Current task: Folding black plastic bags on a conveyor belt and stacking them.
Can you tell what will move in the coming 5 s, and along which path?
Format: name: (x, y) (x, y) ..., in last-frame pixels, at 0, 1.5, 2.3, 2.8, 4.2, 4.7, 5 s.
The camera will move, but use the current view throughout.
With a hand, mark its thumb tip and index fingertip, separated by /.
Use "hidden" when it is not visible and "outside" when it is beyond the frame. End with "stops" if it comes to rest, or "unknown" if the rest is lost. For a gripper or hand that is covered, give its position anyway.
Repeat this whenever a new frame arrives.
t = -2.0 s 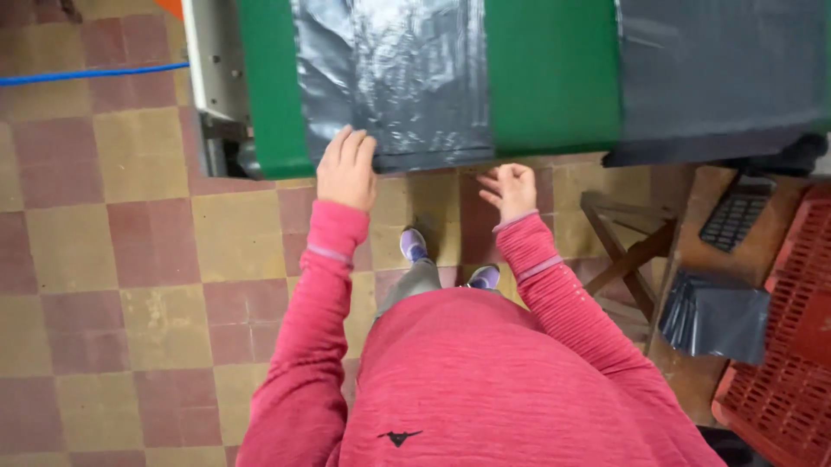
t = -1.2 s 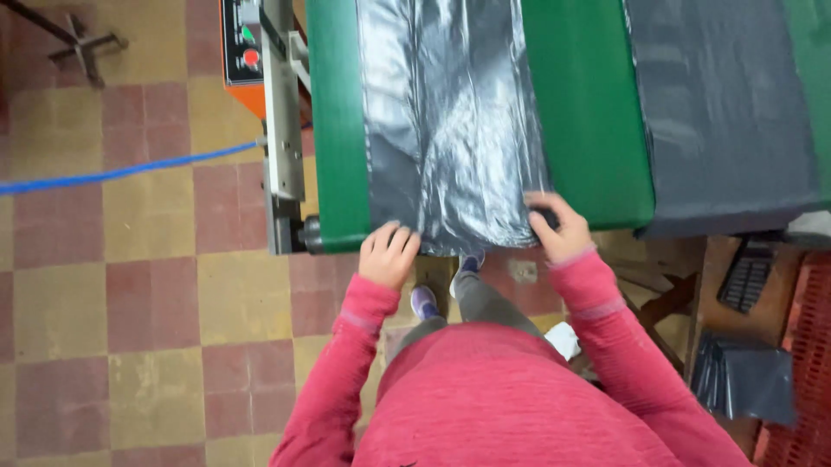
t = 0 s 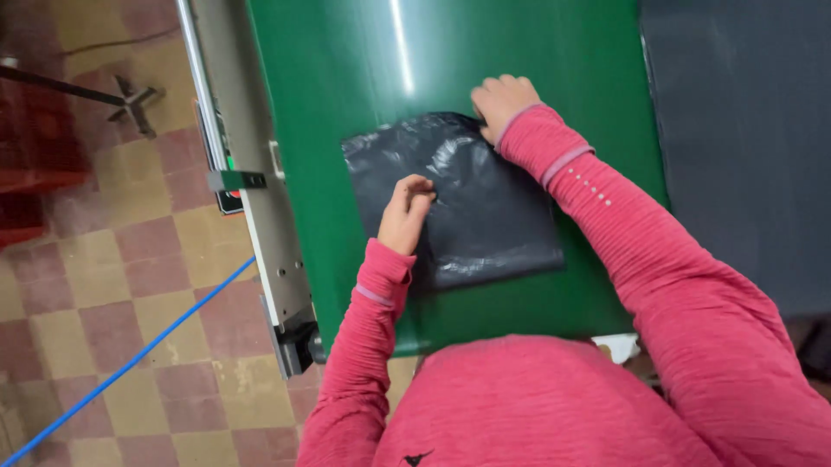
black plastic bag: (457, 201) (506, 255) (484, 246) stops
black plastic bag: (747, 143) (747, 143) (724, 184) (669, 148) (723, 182) (742, 200) (778, 207)
left hand: (429, 197)/(419, 181) (466, 228)/(447, 233) (766, 364)/(805, 353) (657, 72)/(638, 60) (653, 236)/(681, 207) (744, 156)/(707, 188) (778, 179)/(754, 162)
right hand: (485, 136)/(484, 123) (537, 272)/(525, 265) (789, 363)/(823, 338) outside (801, 241)/(804, 218) (751, 248)/(740, 235) (800, 240)/(788, 220)

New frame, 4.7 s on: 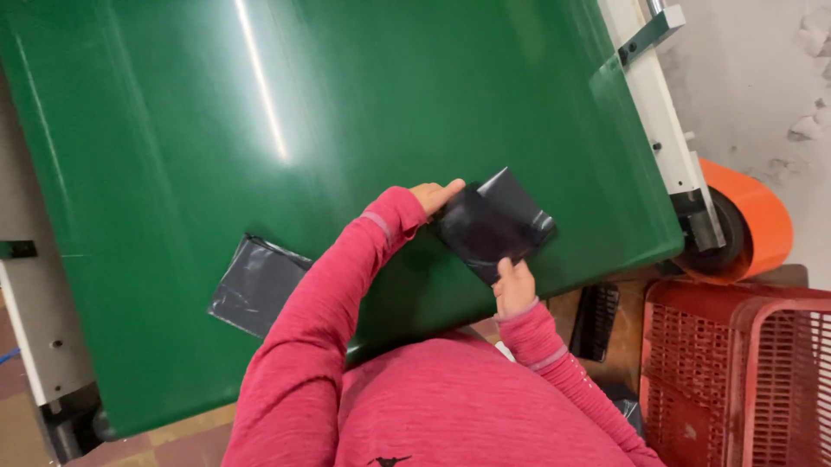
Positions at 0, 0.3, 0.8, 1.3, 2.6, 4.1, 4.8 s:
black plastic bag: (257, 285) (257, 285) (257, 285) (288, 255) hidden hidden hidden
black plastic bag: (496, 224) (508, 227) (372, 273) (320, 298) (601, 415) (620, 437) (620, 437)
black plastic bag: hidden hidden hidden hidden hidden (227, 300) (213, 317)
left hand: (461, 191)/(453, 218) (485, 206)/(468, 195) (328, 290)/(319, 278) (296, 274)/(269, 255) outside/(456, 453) (217, 417)/(215, 413) outside/(151, 463)
right hand: (506, 262)/(502, 253) (524, 251)/(515, 236) (392, 282)/(399, 255) (338, 299)/(352, 277) (622, 439)/(636, 456) (354, 340)/(365, 329) (368, 347)/(362, 338)

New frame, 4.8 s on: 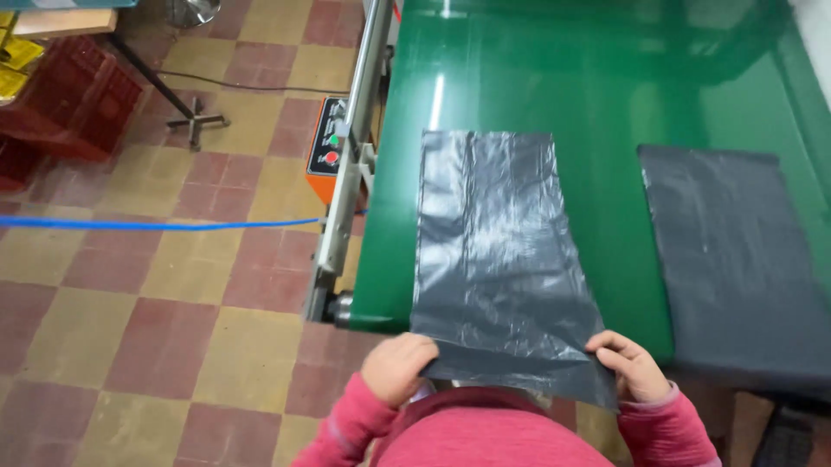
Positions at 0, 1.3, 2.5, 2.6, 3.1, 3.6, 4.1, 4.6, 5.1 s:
black plastic bag: (504, 259) (489, 223) (526, 256) (524, 257) (528, 238) stops
black plastic bag: (734, 259) (734, 259) (734, 259) (734, 259) (706, 264) (721, 267) (706, 227) (709, 227) (752, 236)
left hand: (422, 362)/(434, 348) (404, 184)/(439, 197) (512, 223)/(492, 223) (513, 220)/(492, 223) (673, 368)/(706, 367) (705, 339)/(725, 338) (632, 200)/(614, 203) (674, 194)/(659, 203) (685, 254)/(664, 215)
right hand: (601, 349)/(591, 340) (547, 235)/(541, 225) (560, 278)/(536, 273) (575, 312)/(547, 311) (672, 381)/(662, 365) (733, 387)/(720, 382) (781, 197)/(784, 185) (723, 183)/(725, 172) (743, 281)/(744, 266)

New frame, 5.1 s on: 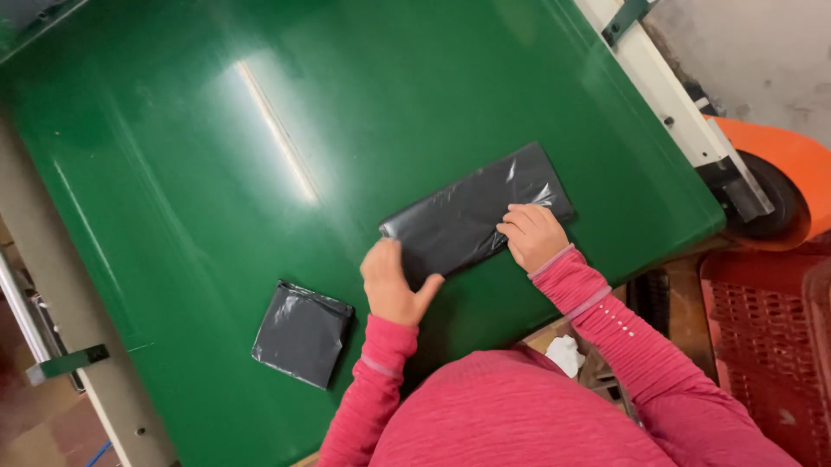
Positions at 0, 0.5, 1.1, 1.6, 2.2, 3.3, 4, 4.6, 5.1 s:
black plastic bag: (475, 214) (513, 210) (530, 201) (459, 270) (365, 307) (561, 408) (712, 435) stops
black plastic bag: hidden hidden hidden hidden hidden hidden (225, 368) (261, 399) (239, 416)
left hand: (430, 268)/(389, 238) (477, 199)/(476, 222) (482, 197)/(470, 190) (410, 280)/(399, 270) (321, 343)/(314, 322) outside outside/(484, 458) outside/(291, 464) outside
right hand: (511, 239)/(502, 227) (509, 261)/(502, 247) (548, 224)/(553, 225) (479, 282)/(482, 271) (388, 313)/(396, 281) (596, 429)/(611, 417) (676, 455)/(719, 447) (410, 382)/(420, 374) (387, 398)/(399, 376)

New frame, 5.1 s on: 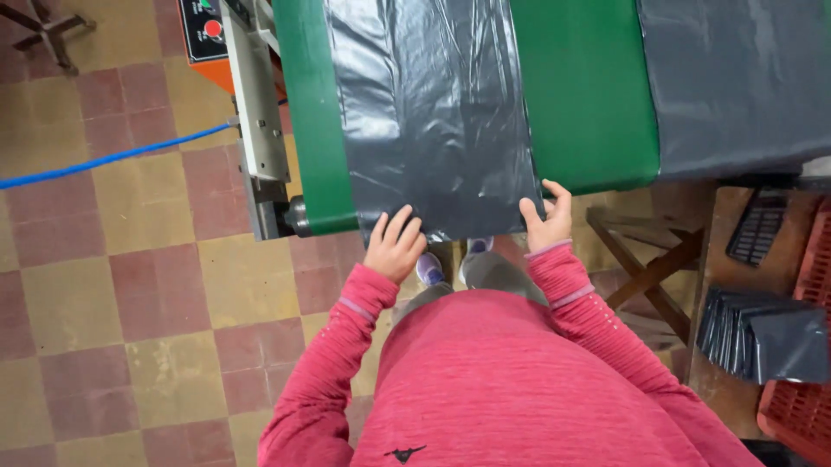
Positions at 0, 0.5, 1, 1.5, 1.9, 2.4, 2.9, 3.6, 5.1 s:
black plastic bag: (439, 117) (461, 61) (456, 46) (458, 34) (450, 68) (454, 95) (507, 118) (525, 92) (525, 92)
black plastic bag: (738, 80) (738, 80) (738, 80) (738, 80) (738, 80) (738, 80) (738, 80) (765, 25) outside
left hand: (417, 241)/(418, 236) (382, 216)/(388, 196) (367, 7)/outside (329, 40)/(382, 51) (361, 100)/(343, 88) (381, 161)/(382, 150) (444, 78)/(459, 105) (662, 185)/(695, 175) outside/(610, 11)
right hand: (527, 200)/(546, 184) (604, 171)/(571, 182) outside (487, 8)/outside (506, 123)/(498, 112) (495, 162)/(490, 142) (488, 174)/(485, 174) (668, 216)/(644, 204) (772, 9)/outside

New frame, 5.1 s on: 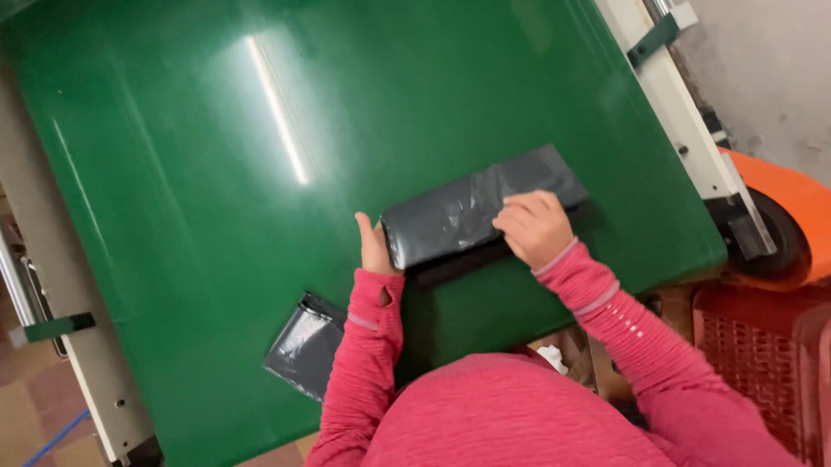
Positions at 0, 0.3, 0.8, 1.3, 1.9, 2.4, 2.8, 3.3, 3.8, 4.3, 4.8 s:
black plastic bag: (306, 345) (306, 345) (306, 345) (306, 345) (330, 305) hidden hidden hidden hidden hidden hidden
black plastic bag: (480, 211) (485, 219) (510, 219) (543, 219) (361, 341) (401, 429) outside outside stops
black plastic bag: hidden hidden hidden hidden hidden hidden hidden hidden hidden (186, 346) (216, 409)
left hand: (359, 213)/(405, 205) (444, 283)/(424, 253) (465, 192)/(463, 220) (496, 241)/(483, 233) (326, 331)/(306, 331) (382, 403)/(377, 391) outside/(651, 465) (679, 433)/(659, 398) (682, 442)/(669, 403) outside/(299, 439) outside
right hand: (504, 227)/(498, 224) (509, 257)/(502, 248) (525, 261)/(520, 251) (548, 251)/(557, 229) (375, 358)/(382, 334) (396, 428)/(420, 377) outside outside outside outside/(370, 452) (359, 455)/(332, 450)

